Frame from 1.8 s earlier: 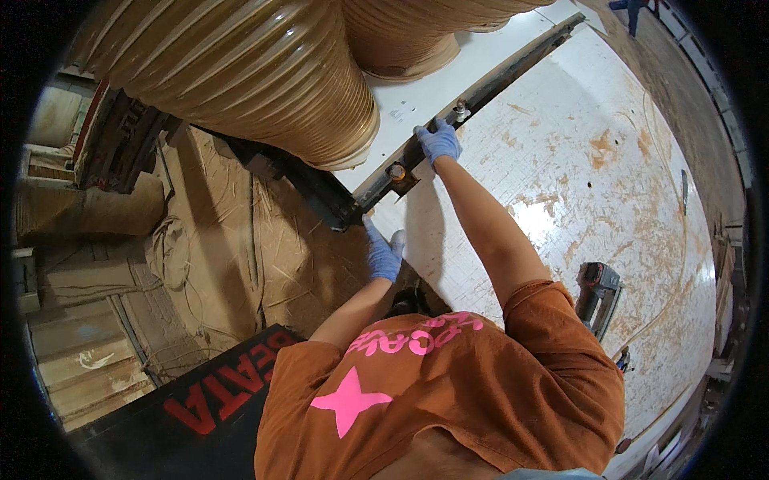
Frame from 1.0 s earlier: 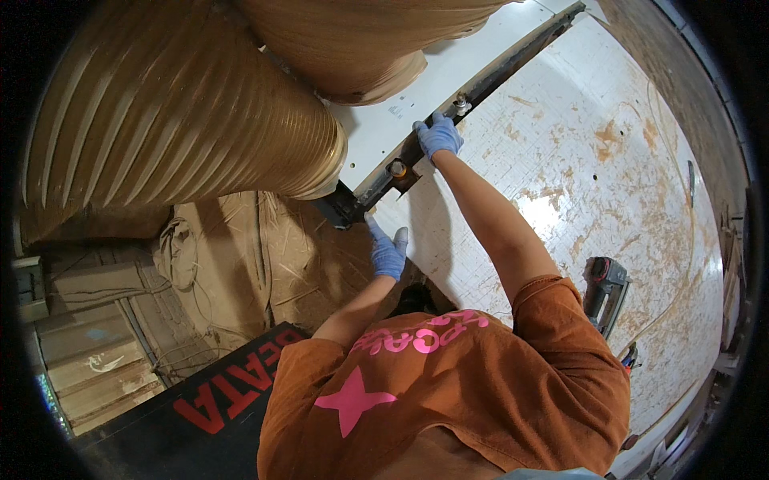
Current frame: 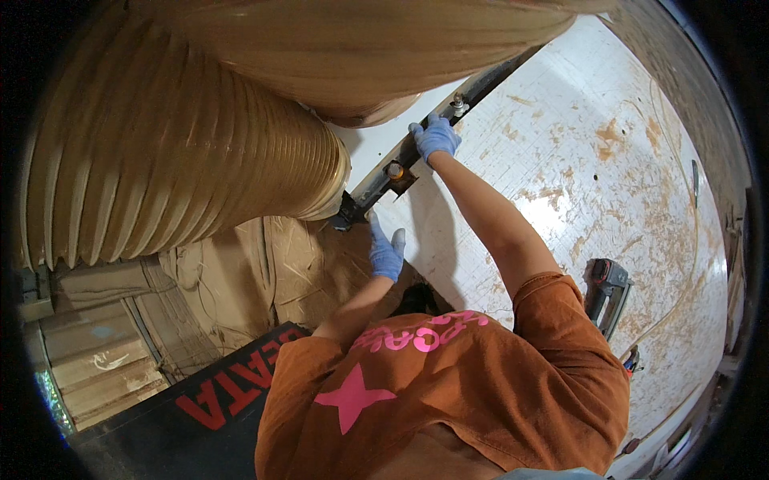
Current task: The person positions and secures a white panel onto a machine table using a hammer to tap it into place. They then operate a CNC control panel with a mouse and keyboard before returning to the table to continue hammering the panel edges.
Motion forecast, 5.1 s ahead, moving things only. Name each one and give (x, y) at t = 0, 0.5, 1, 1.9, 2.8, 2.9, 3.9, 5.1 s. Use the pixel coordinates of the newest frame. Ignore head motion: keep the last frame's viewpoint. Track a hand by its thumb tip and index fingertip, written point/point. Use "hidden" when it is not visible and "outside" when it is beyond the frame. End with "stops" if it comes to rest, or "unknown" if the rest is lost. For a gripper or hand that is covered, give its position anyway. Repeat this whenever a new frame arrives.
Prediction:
left hand: (403, 228)/(367, 210) (402, 227)/(366, 212) (385, 255)/(356, 249) (367, 277)/(342, 280) (319, 139)/(315, 139) (331, 129)/(325, 131) (345, 123)/(330, 129) (325, 133)/(319, 140)
right hand: (412, 124)/(430, 118) (412, 126)/(427, 121) (423, 113)/(434, 103) (491, 110)/(496, 104) (559, 193)/(561, 186) (560, 206)/(563, 198) (509, 312)/(515, 305) (469, 316)/(487, 306)

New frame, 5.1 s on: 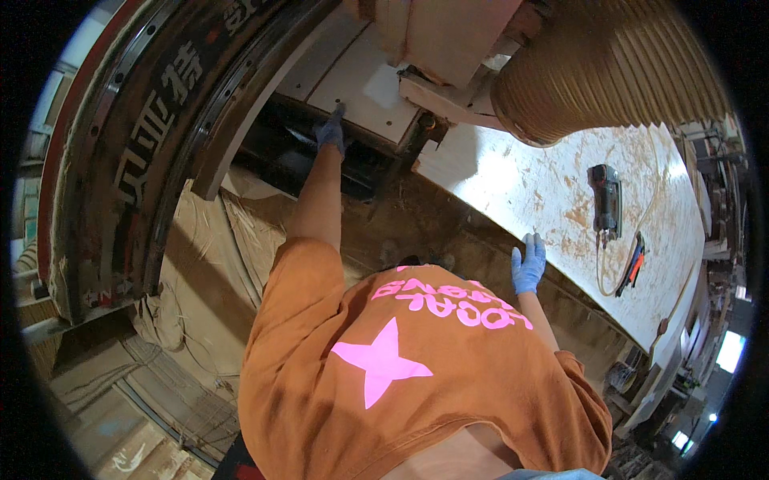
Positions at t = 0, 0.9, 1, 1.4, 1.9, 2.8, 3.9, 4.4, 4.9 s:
left hand: (339, 105)/(321, 120) (352, 103)/(340, 114) (342, 104)/(337, 112) (346, 101)/(334, 112) (345, 100)/(339, 107) (344, 101)/(336, 109) (348, 101)/(324, 118) stops

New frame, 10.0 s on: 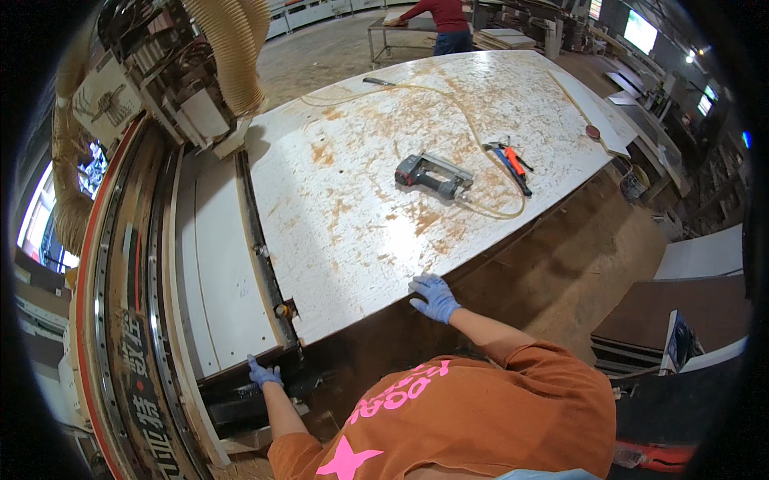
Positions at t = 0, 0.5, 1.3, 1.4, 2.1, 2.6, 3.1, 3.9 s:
blue-handled claw hammer: (509, 167) (509, 167) (509, 167) (509, 167) (498, 170) (506, 150) hidden hidden
black computer mouse: hidden hidden hidden hidden (660, 390) hidden hidden (638, 380)
left hand: (248, 352)/(252, 363) (430, 306)/(418, 297) (486, 225)/(477, 210) (490, 217)/(480, 203) (497, 171)/(478, 170) (502, 149)/(489, 148) (622, 205)/(625, 200) (661, 326)/(668, 332)
right hand: (412, 302)/(412, 285) (510, 283)/(511, 272) (546, 288)/(547, 283) (549, 286)/(550, 281) (579, 294)/(578, 294) (598, 300)/(596, 301) (626, 295)/(626, 296) (678, 339)/(685, 347)

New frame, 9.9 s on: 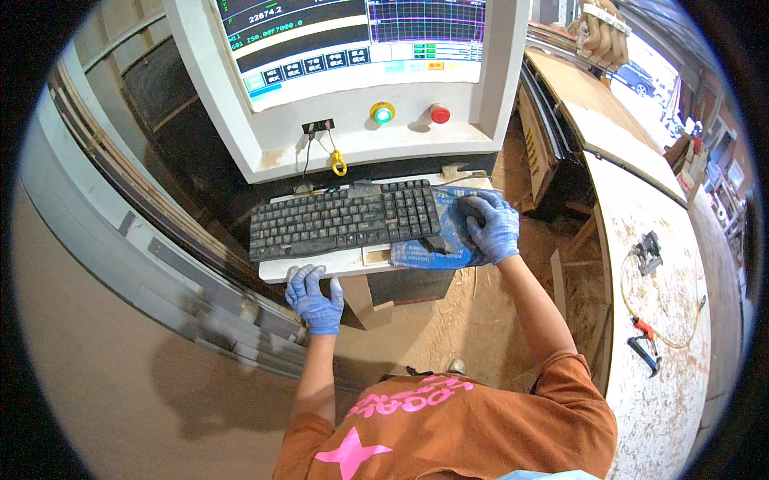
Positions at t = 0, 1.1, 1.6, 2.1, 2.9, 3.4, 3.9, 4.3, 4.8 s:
black computer mouse: (472, 210) (472, 209) (471, 209) (471, 209) (472, 210) (472, 209) (471, 210) (450, 215) (404, 239)
right hand: (473, 215)/(470, 201) (472, 218)/(467, 203) (472, 218)/(467, 202) (472, 218)/(467, 203) (471, 217)/(468, 203) (472, 217)/(467, 202) (472, 218)/(468, 202) (467, 218)/(466, 202) (568, 249)/(576, 239)

